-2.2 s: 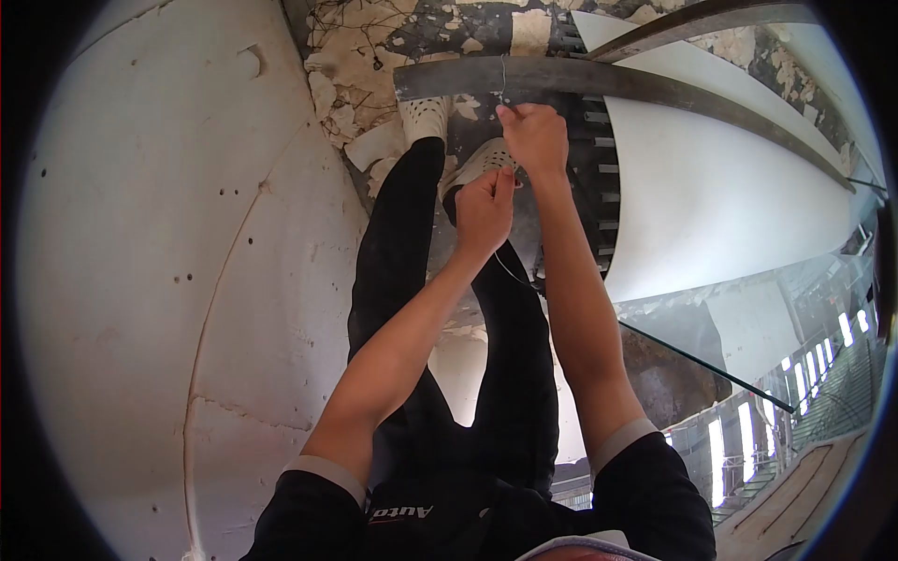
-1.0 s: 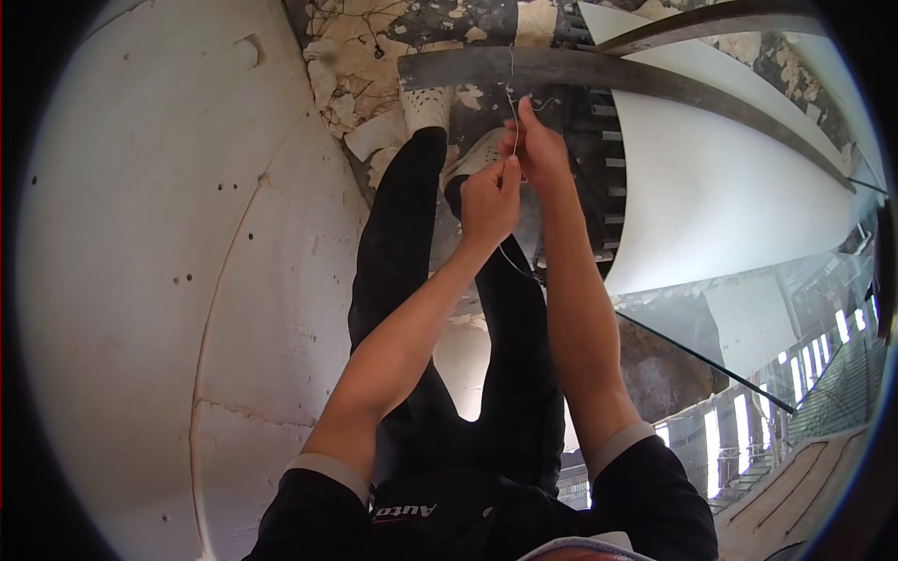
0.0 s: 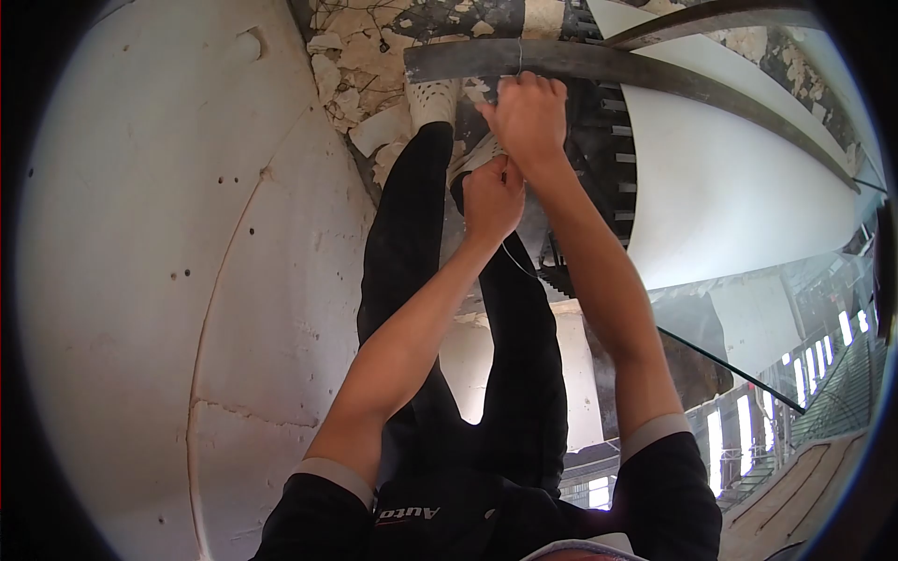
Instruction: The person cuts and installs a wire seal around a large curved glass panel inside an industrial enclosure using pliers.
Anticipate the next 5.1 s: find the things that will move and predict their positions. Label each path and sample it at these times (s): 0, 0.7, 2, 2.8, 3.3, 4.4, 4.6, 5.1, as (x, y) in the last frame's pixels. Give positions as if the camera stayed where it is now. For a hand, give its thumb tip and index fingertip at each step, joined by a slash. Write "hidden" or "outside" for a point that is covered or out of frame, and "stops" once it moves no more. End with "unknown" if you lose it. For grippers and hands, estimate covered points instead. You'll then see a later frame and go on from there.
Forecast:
thin metal wire: (509, 174) (510, 165) (503, 159) (510, 162) (504, 174) (513, 158) (513, 158) (511, 258)
left hand: (518, 156)/(518, 176) (518, 156)/(521, 181) (510, 158)/(512, 182) (510, 161)/(515, 180) (510, 159)/(516, 182) (514, 160)/(521, 185) (513, 158)/(520, 183) (522, 251)/(539, 261)
right hand: (495, 97)/(511, 82) (530, 90)/(554, 86) (531, 76)/(529, 83) (514, 88)/(500, 87) (500, 101)/(523, 85) (521, 86)/(503, 95) (524, 88)/(507, 96) (537, 232)/(502, 261)

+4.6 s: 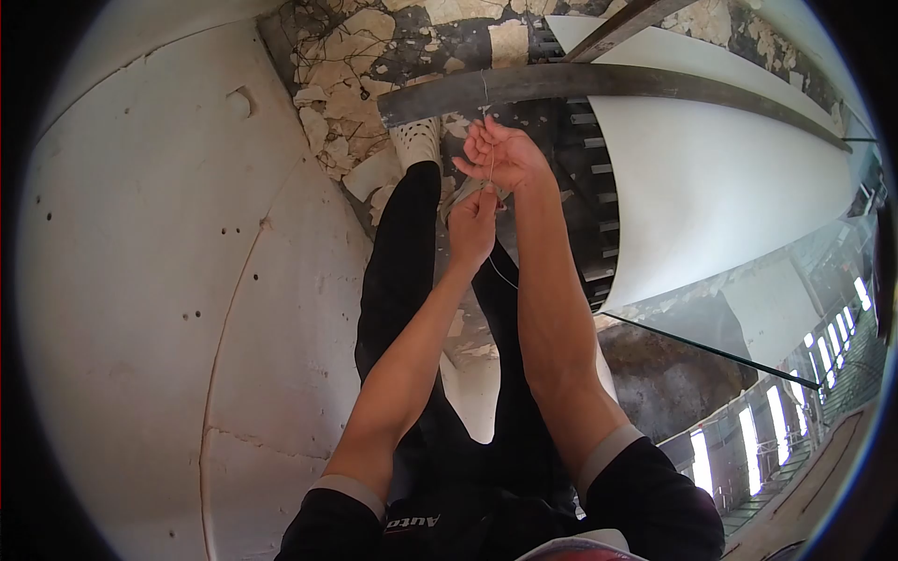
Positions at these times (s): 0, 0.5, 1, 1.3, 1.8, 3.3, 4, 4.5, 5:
thin metal wire: (490, 187) (497, 282) (597, 458) (625, 512) (642, 546) hidden (592, 461) hidden hidden
left hand: (489, 186)/(500, 210) (506, 274)/(524, 281) (586, 391)/(598, 405) (650, 482)/(652, 481) outside unknown
right hand: (491, 117)/(477, 127) (519, 254)/(491, 286) (608, 501)/(592, 488) (624, 539)/(607, 524) (603, 518)/(592, 501) unknown

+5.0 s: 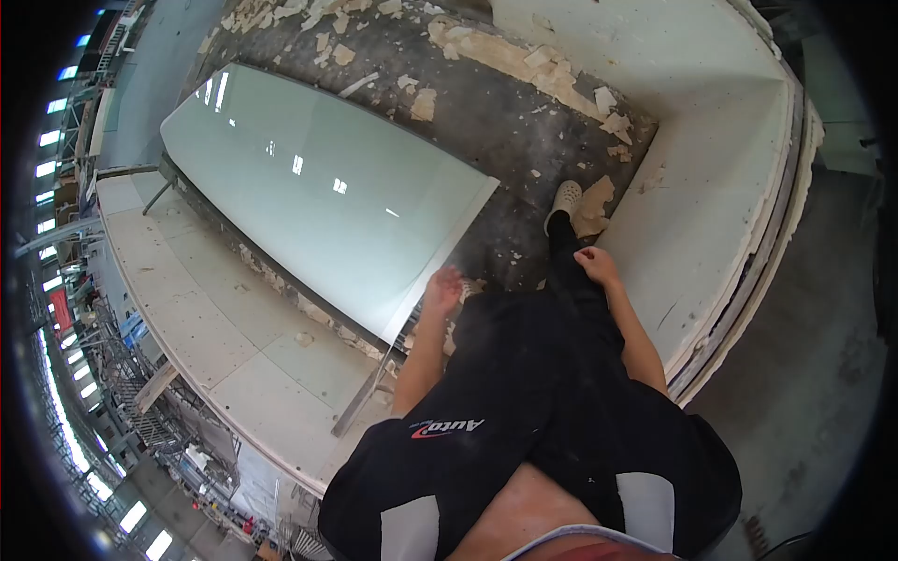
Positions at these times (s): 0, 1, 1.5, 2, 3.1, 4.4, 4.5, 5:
left hand: (439, 269)/(446, 265) (436, 117)/(449, 124) (297, 15)/(309, 18) (286, 60)/(294, 61) (191, 36)/(195, 36) (146, 54)/(148, 55) (149, 56)/(151, 58) (155, 56)/(157, 57)
right hand: (578, 253)/(583, 253) (577, 67)/(581, 74) outside outside outside (179, 12)/(181, 11) stops

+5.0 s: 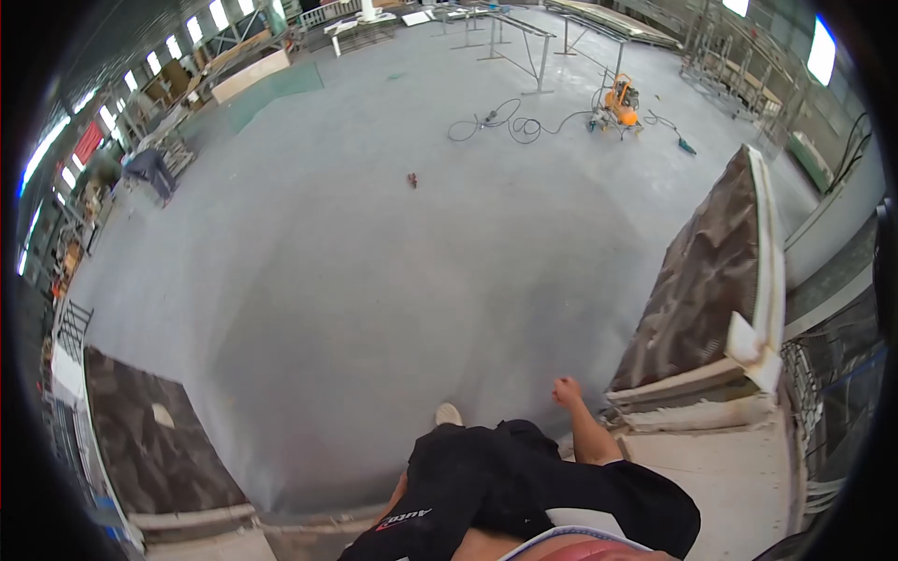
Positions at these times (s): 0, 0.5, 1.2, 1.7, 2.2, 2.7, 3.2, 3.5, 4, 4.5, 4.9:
left hand: (418, 470)/(420, 475) (370, 279)/(373, 286) (389, 174)/(391, 181) (396, 97)/(397, 102) (385, 106)/(385, 108) (370, 61)/(371, 64) (367, 68)/(366, 70) (366, 65)/(365, 68) (353, 60)/(355, 63) (332, 60)/(333, 62) (337, 71)/(340, 71)
right hand: (555, 384)/(554, 387) (504, 332)/(504, 342) (479, 158)/(481, 160) (469, 124)/(468, 128) (428, 54)/(429, 57) (426, 67)/(426, 69) (415, 54)/(417, 55) (393, 36)/(392, 38) (384, 45)/(384, 47) (358, 48)/(360, 50) (339, 56)/(340, 57)

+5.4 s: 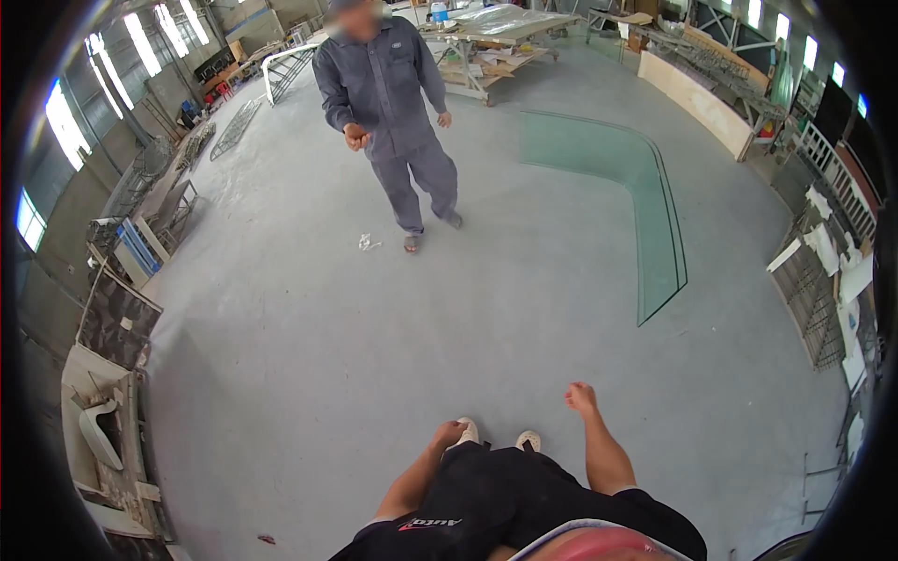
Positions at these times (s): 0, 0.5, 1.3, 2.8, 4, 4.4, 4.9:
left hand: (463, 423)/(459, 426) (433, 423)/(430, 430) (449, 390)/(445, 395) (456, 396)/(455, 402) (660, 403)/(654, 401) (677, 425)/(675, 423) (768, 461)/(766, 459)
right hand: (568, 387)/(567, 389) (569, 439)/(567, 443) (556, 427)/(555, 431) (558, 423)/(557, 427) (652, 504)/(646, 502) (665, 534)/(659, 531) (711, 560)/(705, 558)

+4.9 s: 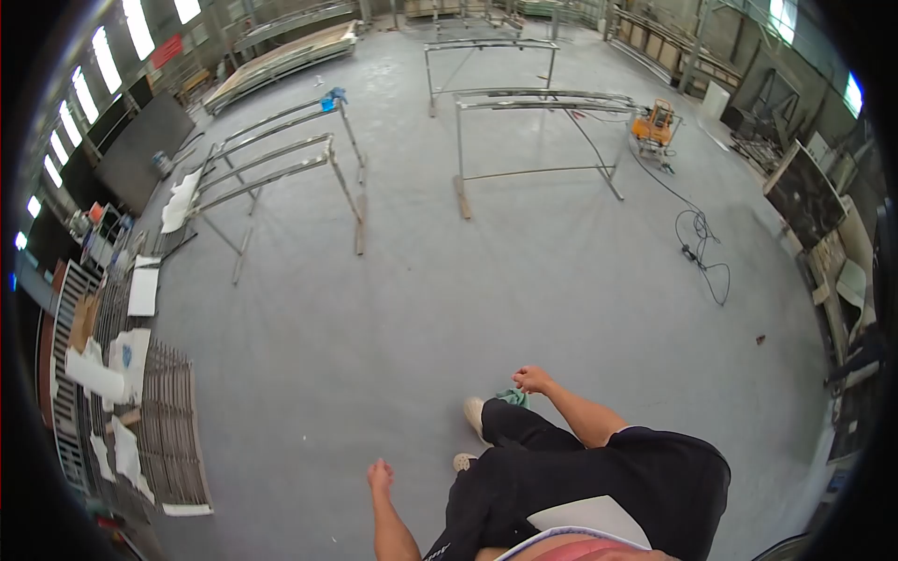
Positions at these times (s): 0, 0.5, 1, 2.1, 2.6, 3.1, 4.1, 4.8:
left hand: (382, 462)/(387, 467) (377, 355)/(376, 359) (369, 227)/(371, 234) (374, 115)/(376, 119) (363, 79)/(364, 83) (368, 58)/(369, 61) (402, 32)/(401, 34) (445, 26)/(444, 28)
right hand: (514, 378)/(515, 380) (503, 311)/(506, 321) (446, 179)/(448, 185) (411, 65)/(412, 68) (411, 69)/(412, 72) (392, 38)/(392, 42) (431, 43)/(431, 45) (466, 24)/(465, 26)

